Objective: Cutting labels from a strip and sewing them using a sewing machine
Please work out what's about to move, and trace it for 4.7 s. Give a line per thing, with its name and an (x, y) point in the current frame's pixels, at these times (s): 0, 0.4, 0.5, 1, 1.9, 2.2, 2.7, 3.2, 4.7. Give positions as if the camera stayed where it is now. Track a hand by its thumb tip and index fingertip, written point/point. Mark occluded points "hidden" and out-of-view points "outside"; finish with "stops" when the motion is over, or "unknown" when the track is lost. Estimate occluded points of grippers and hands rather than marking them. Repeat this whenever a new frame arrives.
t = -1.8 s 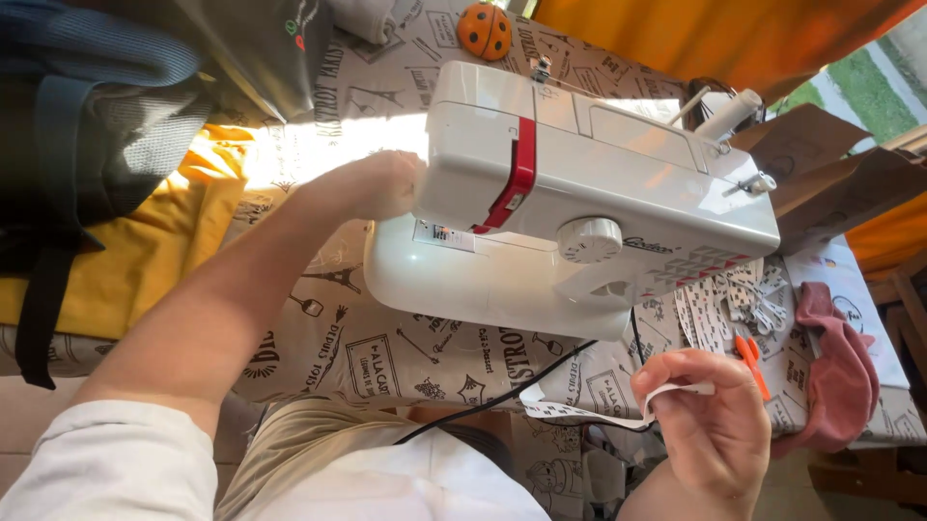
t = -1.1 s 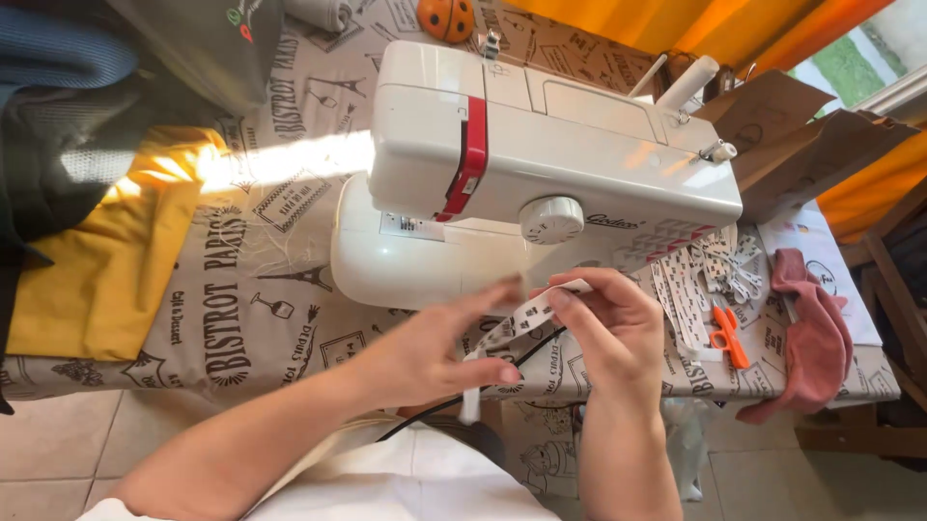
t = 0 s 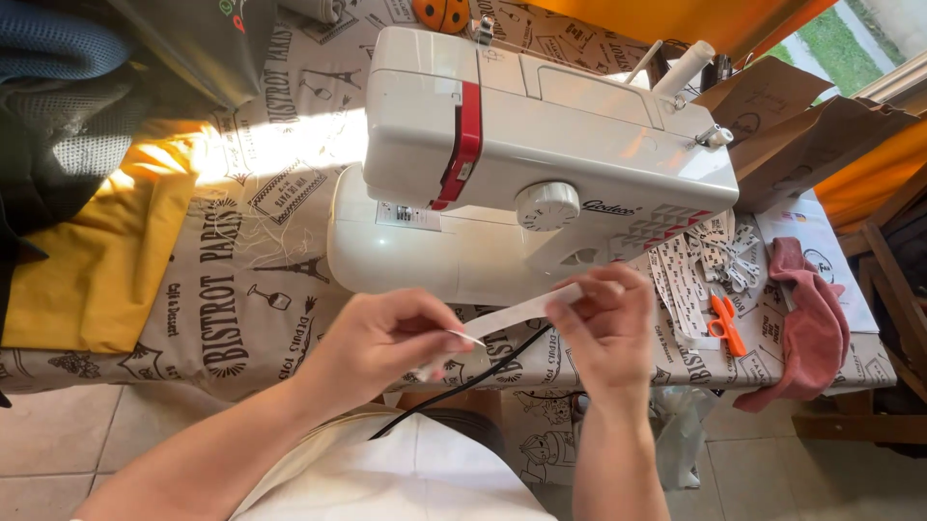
white printed label strip: (500, 318) (483, 311) (483, 311) (483, 305) (485, 303) (487, 303) (493, 306) (481, 312) (371, 217)
left hand: (456, 343)/(455, 335) (480, 323)/(473, 325) (476, 324)/(470, 326) (458, 320)/(456, 324) (476, 308)/(473, 314) (481, 312)/(476, 317) (481, 313)/(474, 319) (481, 318)/(475, 322) (322, 203)/(325, 200)
right hand: (559, 306)/(591, 272) (514, 299)/(530, 275) (509, 298)/(525, 275) (510, 297)/(526, 274) (504, 295)/(530, 267) (506, 295)/(532, 267) (524, 294)/(528, 263) (489, 310)/(525, 281) (419, 219)/(433, 239)

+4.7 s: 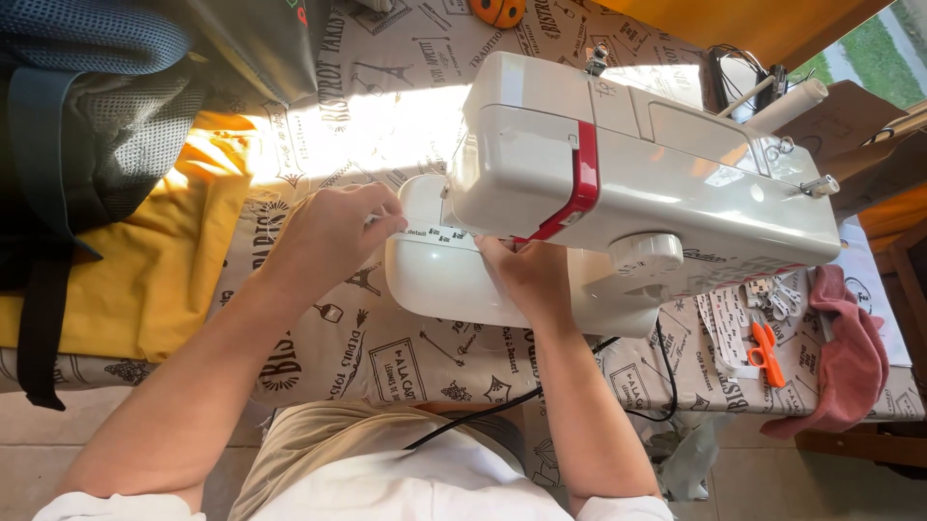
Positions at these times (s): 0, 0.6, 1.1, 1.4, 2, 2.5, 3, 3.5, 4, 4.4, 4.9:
white printed label strip: (439, 234) (407, 228) (399, 225) (400, 223) (400, 220) (396, 225) (393, 224) (405, 223) (404, 228) (400, 220) (398, 216)
left hand: (393, 219)/(395, 216) (464, 276)/(467, 242) (467, 272)/(465, 240) (468, 269)/(465, 238) (469, 268)/(467, 237) (467, 270)/(466, 237) (465, 270)/(466, 238) (466, 271)/(465, 240) (463, 271)/(463, 244) (467, 267)/(463, 241) (466, 262)/(461, 240)
right hand: (485, 237)/(498, 260) (470, 224)/(496, 209) (505, 237)/(517, 234) (501, 225)/(513, 222) (495, 226)/(510, 222) (847, 313)/(817, 275) (822, 227)/(778, 174) (774, 267)/(806, 211) (758, 290)/(762, 291) (590, 290)/(656, 289) (591, 293)/(654, 290)

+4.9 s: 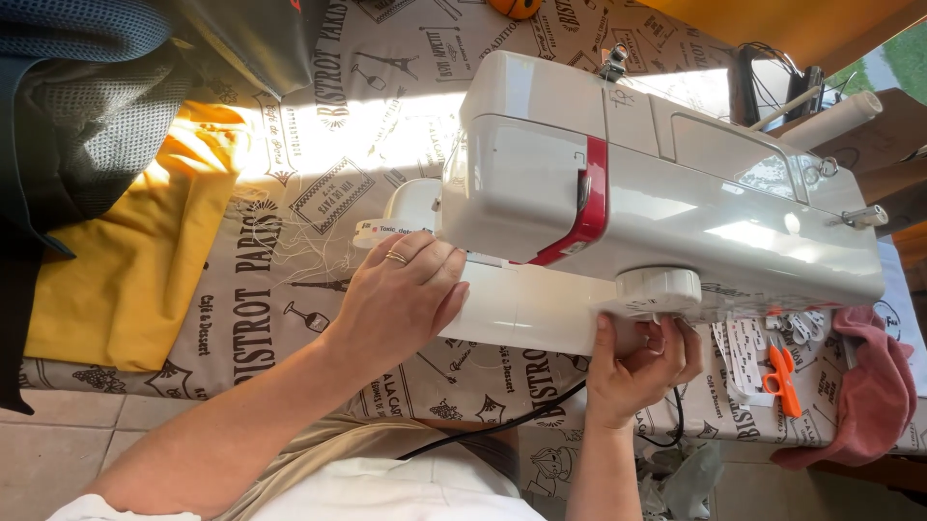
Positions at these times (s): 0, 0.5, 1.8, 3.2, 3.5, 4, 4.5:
left hand: (463, 283)/(459, 257) (463, 282)/(458, 263) (459, 281)/(450, 267) (462, 285)/(442, 266) (465, 283)/(448, 257) (465, 282)/(445, 251) (420, 227)/(416, 238)
right hand: (599, 318)/(669, 320) (600, 318)/(634, 324) (472, 295)/(477, 262) (639, 342)/(649, 327) (547, 278)/(537, 286) (570, 257)/(562, 254) (588, 384)/(591, 355)

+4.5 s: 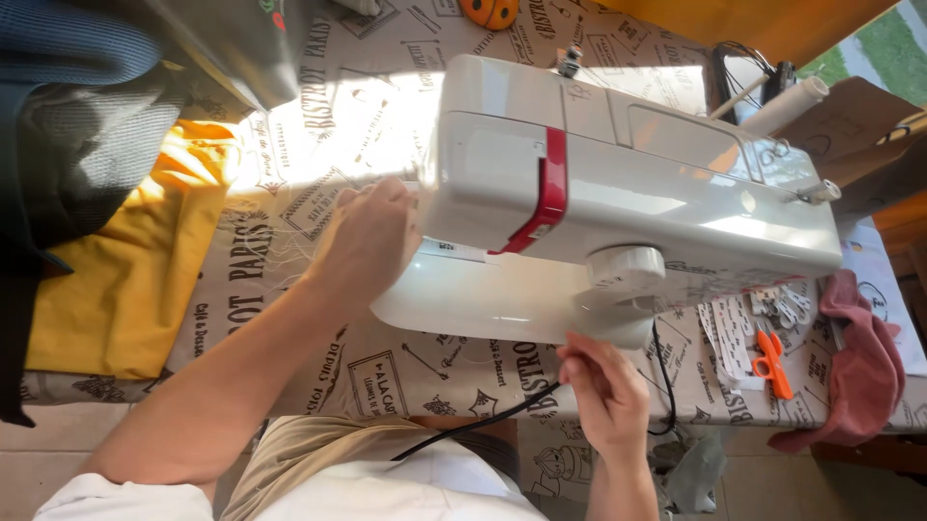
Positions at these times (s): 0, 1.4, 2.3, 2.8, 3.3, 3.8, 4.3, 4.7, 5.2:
white printed label strip: hidden (369, 275) (367, 270) (391, 319) (390, 342) (400, 370) (385, 402) (394, 395) (401, 393)
orange thread snips: (771, 363) (484, 313) (398, 276) (448, 318) (405, 399) (456, 378) (424, 453) stops
left hand: (405, 224)/(401, 234) (379, 249)/(376, 257) (367, 268)/(365, 276) (389, 301)/(399, 310) (378, 289)/(391, 295) (379, 326)/(386, 321) (318, 246)/(327, 250) (368, 384)/(406, 361) (387, 385)/(409, 375)
right hand: (571, 365)/(572, 337) (472, 328)/(491, 290) (401, 289)/(409, 263) (402, 321)/(438, 288) (413, 362)/(398, 370) (418, 394)/(454, 347) (405, 401)/(407, 405) stops

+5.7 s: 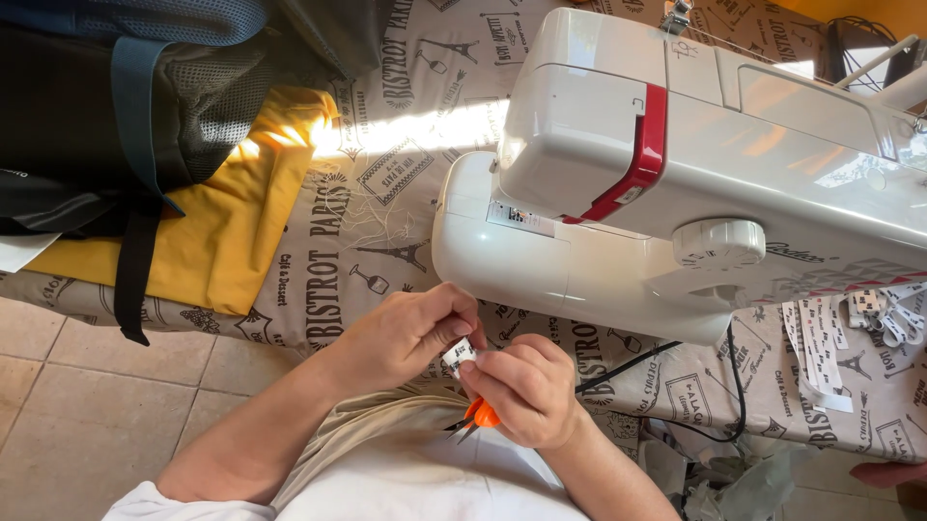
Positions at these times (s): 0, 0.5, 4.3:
orange thread snips: (479, 414) (503, 356) (886, 378)
left hand: (467, 322)/(468, 326) (460, 324)/(465, 325) (572, 374)/(573, 373)
right hand: (461, 372)/(469, 368) (487, 364)/(493, 341) (856, 386)/(852, 378)

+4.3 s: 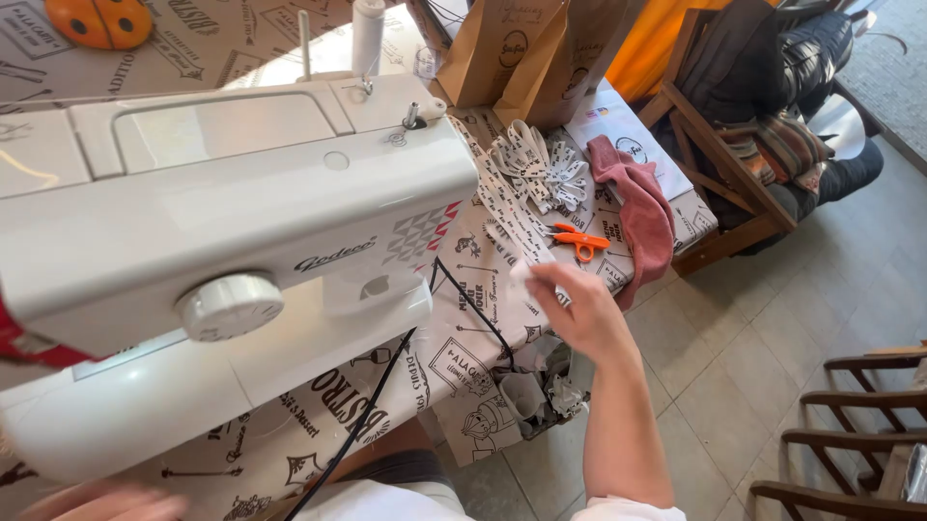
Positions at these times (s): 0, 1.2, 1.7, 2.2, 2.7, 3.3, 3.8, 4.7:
white printed label strip: (521, 272) (263, 474) (265, 444) (261, 420) outside (274, 424) (273, 418) (255, 427)
left hand: (234, 510)/(241, 504) outside (238, 441)/(241, 401) (265, 433)/(257, 417) (224, 443)/(261, 465) (249, 439)/(247, 438) (248, 436)/(245, 439) (254, 448)/(253, 408)
right hand: (527, 292)/(523, 286) (452, 315)/(450, 302) (318, 373)/(331, 361) (260, 427)/(262, 390) (243, 488)/outside (301, 394)/(310, 363) (286, 411)/(300, 372) (289, 403)/(331, 368)

